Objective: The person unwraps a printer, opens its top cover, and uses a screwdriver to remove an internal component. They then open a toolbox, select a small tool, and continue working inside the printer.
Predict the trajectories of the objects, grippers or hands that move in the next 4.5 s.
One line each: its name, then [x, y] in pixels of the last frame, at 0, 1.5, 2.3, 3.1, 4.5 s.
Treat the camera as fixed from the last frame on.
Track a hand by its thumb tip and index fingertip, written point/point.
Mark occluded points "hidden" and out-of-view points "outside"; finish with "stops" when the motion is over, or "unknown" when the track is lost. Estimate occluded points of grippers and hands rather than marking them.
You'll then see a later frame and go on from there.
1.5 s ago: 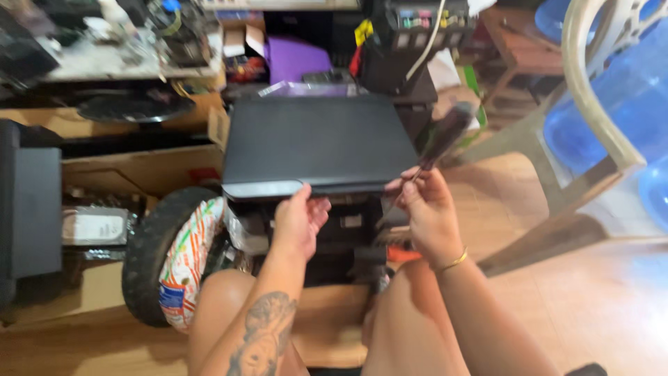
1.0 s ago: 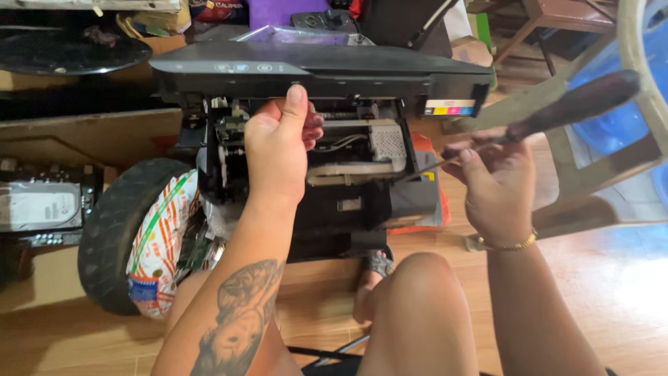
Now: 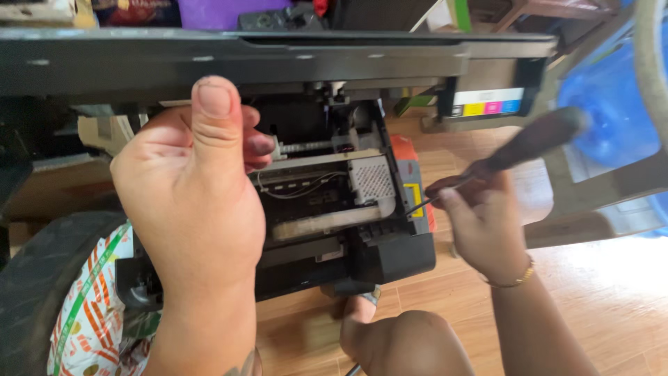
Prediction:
black printer top cover: [282, 63] [273, 65] [302, 115] [281, 27] [291, 122]
long screwdriver with dark red handle: [491, 167] [474, 109] [464, 132] [469, 154] [386, 158]
left hand: [213, 91]/[248, 127] [314, 49]/[257, 62] [339, 141]/[310, 146] [325, 5]/[301, 34] [333, 213]/[329, 203]
right hand: [446, 192]/[451, 176] [423, 155]/[441, 125] [468, 105]/[450, 111] [457, 157]/[470, 146] [357, 173]/[383, 126]

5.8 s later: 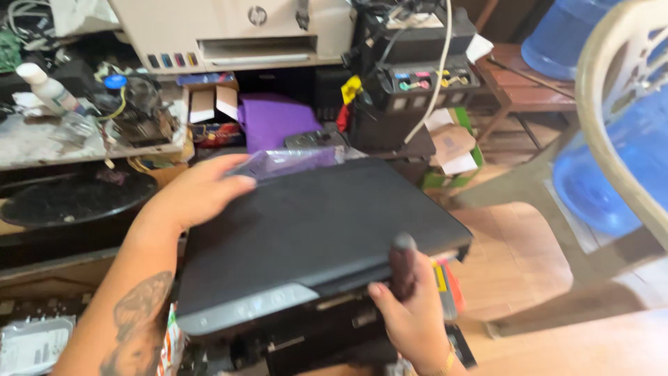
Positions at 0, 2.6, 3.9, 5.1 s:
black printer top cover: [318, 240] [327, 139] [323, 161] [315, 175]
long screwdriver with dark red handle: [403, 277] [451, 230] [431, 213] [433, 211]
left hand: [251, 185]/[257, 164] [285, 161]/[299, 110] [167, 209]/[156, 198] [221, 254]/[224, 247]
right hand: [376, 288]/[403, 249] [438, 220]/[440, 217] [413, 223]/[427, 212] [236, 291]/[238, 286]

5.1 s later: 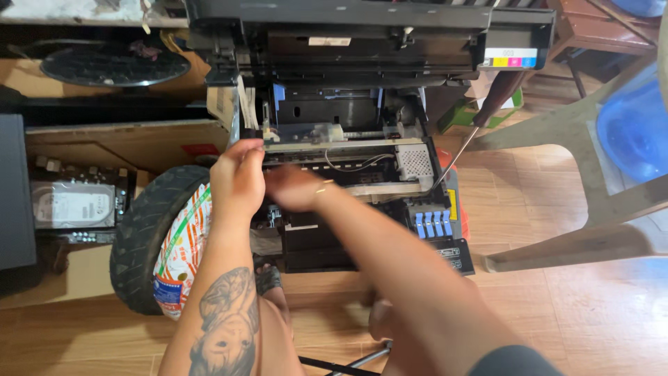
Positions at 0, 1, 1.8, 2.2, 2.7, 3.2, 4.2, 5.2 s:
print head carriage with perforated gray cover: [414, 163] [418, 157] [351, 168] [351, 166] [349, 166] [345, 166] [352, 166] [352, 166]
left hand: [255, 147]/[257, 143] [271, 151]/[262, 153] [270, 146]/[263, 144] [336, 186]/[333, 175] [323, 192]/[327, 186] [328, 199]/[327, 185] [421, 215]/[422, 192] [481, 204]/[484, 161]
right hand: [264, 189]/[265, 187] [411, 194]/[400, 187] [384, 170]/[379, 160] [356, 188]/[375, 172] [356, 189]/[368, 193] [359, 164]/[355, 175] [511, 175]/[513, 184] [422, 221]/[457, 203]

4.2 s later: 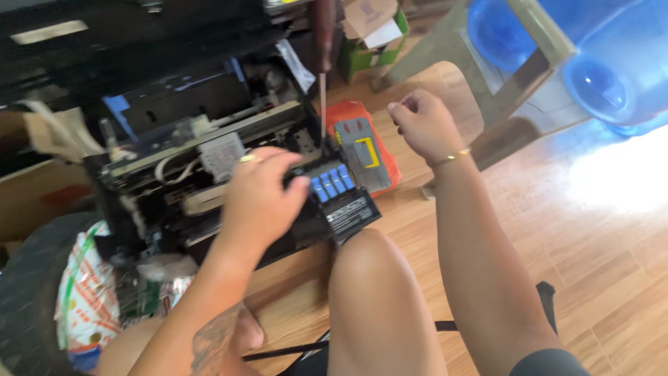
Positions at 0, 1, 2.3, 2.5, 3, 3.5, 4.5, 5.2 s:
gray toolbox with yellow handle: [362, 155] [363, 149] [246, 339] [265, 321] [288, 293] [288, 295] [283, 332] [269, 375]
left hand: [305, 180]/[297, 157] [381, 144]/[372, 100] outside/[176, 372] [230, 371]/[160, 362] [233, 358]/[169, 362] [234, 373]/[177, 361] outside [132, 319]/[116, 322]
right hand: [388, 107]/[395, 115] [347, 177]/[374, 148] [347, 360]/[256, 303] [335, 324]/[323, 274] [381, 292]/[381, 274] [382, 296]/[383, 274] [394, 312]/[391, 299] [384, 219]/[380, 196]

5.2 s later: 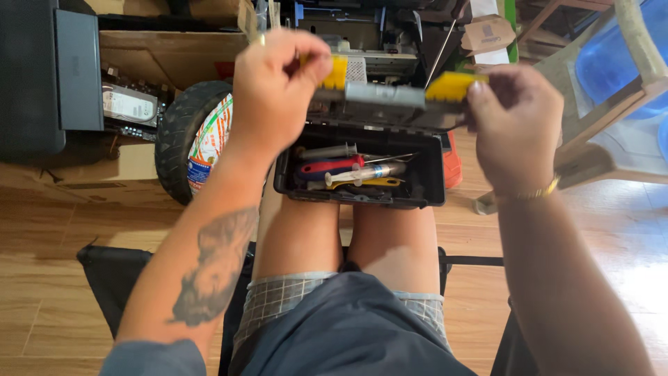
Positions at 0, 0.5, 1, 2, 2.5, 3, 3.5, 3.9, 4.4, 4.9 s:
metal tweezers: hidden hidden hidden hidden hidden [407, 139] [458, 59] [460, 154] [417, 179] [404, 181]
clear syringe with white plunger: [360, 174] [360, 174] [360, 174] [351, 187] [350, 183] [360, 180] [360, 180] [360, 180] hidden hidden
left hand: [326, 60]/[320, 56] [334, 9]/[326, 10] [335, 18]/[329, 9] [336, 17]/[331, 18] [335, 25]/[328, 21] [331, 23]/[326, 18] [331, 23]/[326, 20] [318, 149]/[316, 142] [334, 214]/[333, 170] [321, 206]/[334, 157]
right hand: [474, 87]/[476, 76] [440, 122]/[446, 112] [419, 157]/[419, 147] [369, 185]/[371, 176] [384, 179]/[372, 176] [417, 151]/[411, 125] [445, 74]/[456, 56] [449, 173]/[450, 157] [406, 209]/[427, 173] [399, 212]/[419, 177]

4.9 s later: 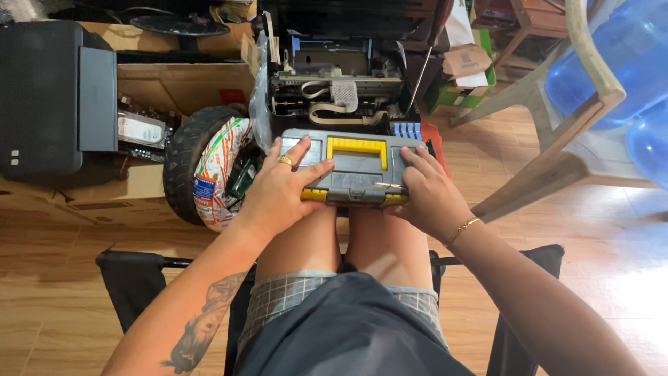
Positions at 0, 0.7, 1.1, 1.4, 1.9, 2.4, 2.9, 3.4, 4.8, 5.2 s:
gray toolbox with yellow handle: [355, 169] [355, 168] [379, 147] [465, 108] [493, 130] [464, 136] [427, 162] [421, 146] hidden hidden
metal tweezers: [395, 186] [361, 163] [389, 143] [480, 105] [501, 132] [463, 141] hidden hidden [381, 97] [381, 87]
left hand: [320, 210]/[331, 164] [320, 207]/[332, 153] [349, 185]/[363, 133] [421, 127]/[439, 81] [453, 121]/[468, 101] [443, 135]/[446, 125] [448, 141]/[453, 128] [454, 135]/[457, 124] [331, 102]/[332, 98] [349, 95]/[348, 95]
right hand: [391, 215]/[408, 182] [375, 211]/[369, 150] [406, 193]/[409, 138] [470, 153]/[495, 108] [484, 159]/[515, 132] [449, 162]/[471, 148] [420, 179]/[434, 170] [422, 163]/[429, 161] [374, 96]/[374, 97] [380, 87]/[381, 89]

